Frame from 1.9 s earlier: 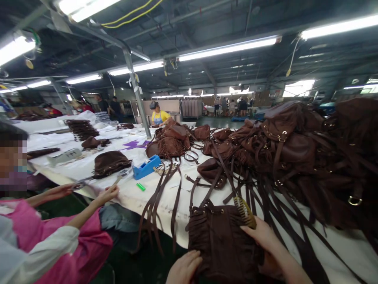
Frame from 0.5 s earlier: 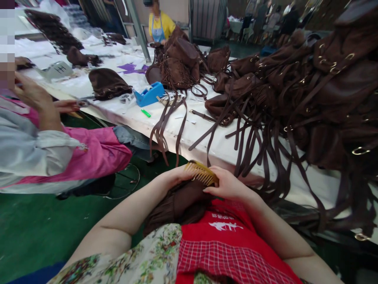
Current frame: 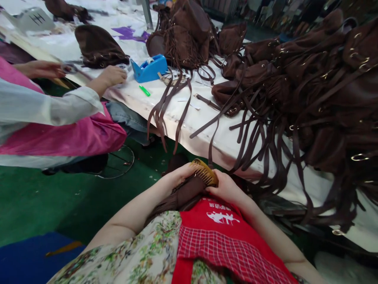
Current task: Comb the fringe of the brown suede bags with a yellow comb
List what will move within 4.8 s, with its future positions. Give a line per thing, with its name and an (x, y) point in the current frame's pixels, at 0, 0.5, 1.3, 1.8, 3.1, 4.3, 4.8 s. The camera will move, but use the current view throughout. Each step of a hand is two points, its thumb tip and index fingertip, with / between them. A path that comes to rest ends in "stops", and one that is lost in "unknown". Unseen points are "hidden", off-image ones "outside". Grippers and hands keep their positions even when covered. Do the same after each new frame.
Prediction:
yellow comb: (206, 173) (201, 179) (207, 154) (212, 153) (209, 164) (185, 175) (190, 181)
brown suede fringed bag: (180, 197) (176, 198) (179, 193) (178, 194) (177, 197) (167, 198) (169, 198)
left hand: (204, 168)/(205, 170) (202, 170)/(206, 165) (205, 182)/(206, 180) (202, 175)/(204, 181) (203, 175)/(202, 183) (167, 156)/(172, 162) (179, 160)/(178, 157)
right hand: (208, 190)/(207, 177) (204, 189)/(202, 186) (201, 170)/(202, 169) (212, 163)/(212, 160) (212, 170)/(212, 175) (188, 191)/(185, 184) (197, 197)/(195, 193)

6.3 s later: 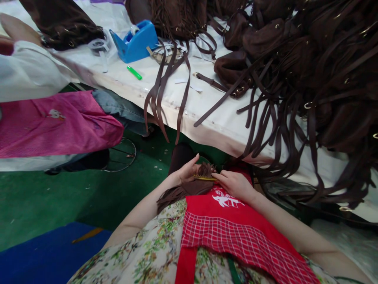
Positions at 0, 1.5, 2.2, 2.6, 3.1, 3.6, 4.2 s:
yellow comb: (208, 179) (208, 174) (210, 167) (209, 177) (220, 161) (226, 163) (224, 160)
right hand: (218, 183)/(212, 176) (219, 175)/(214, 172) (220, 170)/(218, 165) (219, 177)/(214, 173) (226, 168)/(224, 167) (232, 167)/(232, 168) (231, 166)/(228, 170)

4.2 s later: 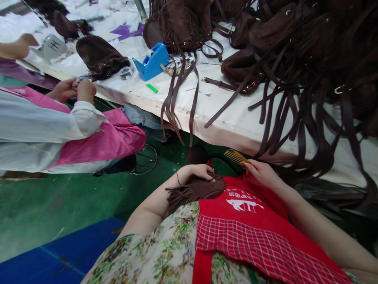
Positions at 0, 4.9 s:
yellow comb: (237, 158) (276, 135)
brown suede fringed bag: (241, 72) (219, 128)
left hand: (213, 183)/(215, 179) (208, 135)/(202, 131)
right hand: (245, 164)/(243, 168) (281, 147)/(271, 152)

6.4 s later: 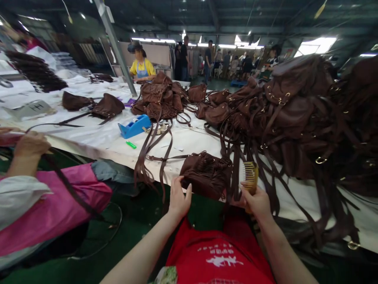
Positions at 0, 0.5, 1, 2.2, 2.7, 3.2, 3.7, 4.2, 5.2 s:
yellow comb: (251, 178) (221, 160) (223, 167) (211, 176) (207, 188) (209, 189) (203, 194) (200, 218) (195, 197)
brown suede fringed bag: (207, 175) (207, 181) (206, 185) (202, 177) (189, 193) (180, 240) (187, 255) (182, 254) (188, 251)
left hand: (189, 184)/(185, 176) (192, 190)/(185, 179) (207, 179)/(212, 170) (198, 167)/(200, 165) (195, 181)/(213, 175) (195, 205)/(193, 211) (209, 239)/(216, 236) (200, 236)/(209, 230) (215, 227)/(212, 244)
right hand: (240, 186)/(242, 183) (221, 168)/(220, 166) (220, 175)/(220, 175) (220, 187)/(216, 182) (208, 207)/(201, 200) (214, 210)/(205, 207) (210, 212)/(205, 210) (208, 223)/(205, 221) (203, 200)/(203, 205)

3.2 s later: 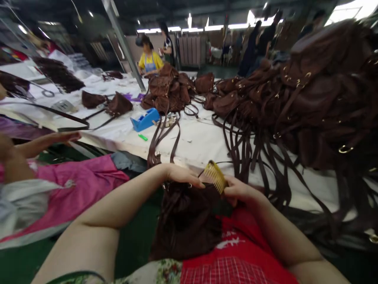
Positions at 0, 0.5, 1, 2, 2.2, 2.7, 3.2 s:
yellow comb: (216, 177) (210, 183) (207, 205) (203, 186) (221, 173) (202, 185) (191, 192)
brown suede fringed bag: (189, 221) (196, 235) (191, 233) (196, 231) (192, 232) (194, 234) (195, 238)
left hand: (202, 191)/(200, 197) (216, 223)/(223, 221) (208, 219)/(216, 215) (221, 212)/(219, 227) (214, 207)/(213, 221) (220, 215)/(218, 230) (223, 217)/(220, 231)
right hand: (221, 197)/(212, 195) (217, 199)/(213, 197) (216, 209)/(212, 208) (210, 188)/(211, 193) (225, 175)/(223, 182) (211, 189)/(208, 182) (198, 191)/(203, 191)

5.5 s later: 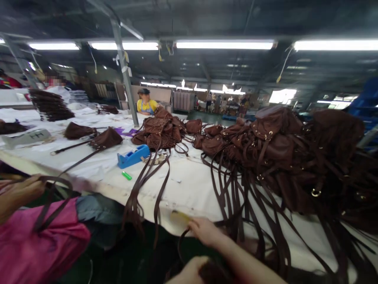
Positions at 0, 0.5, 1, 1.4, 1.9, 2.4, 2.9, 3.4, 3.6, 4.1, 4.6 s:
yellow comb: (182, 217) (209, 249) (206, 274) (218, 251) (204, 230) (212, 237) (209, 234) (211, 230) (216, 226) (197, 262) (195, 254)
brown suede fringed bag: (213, 274) outside outside outside outside outside outside outside outside outside outside
left hand: (224, 283)/(230, 277) (197, 257)/(204, 254) (194, 251)/(198, 255) (200, 246)/(197, 260) outside (211, 256)/(214, 261) (199, 233)/(215, 243) (216, 273)/outside (205, 264)/(209, 275) outside outside
right hand: (190, 223)/(191, 227) outside/(204, 263) outside outside/(223, 283) (214, 259)/(209, 257) (211, 261)/(210, 258) (203, 262)/(204, 265) (206, 255)/(206, 252) (216, 241)/(214, 235) (203, 271)/(204, 270) (204, 259)/(207, 271)

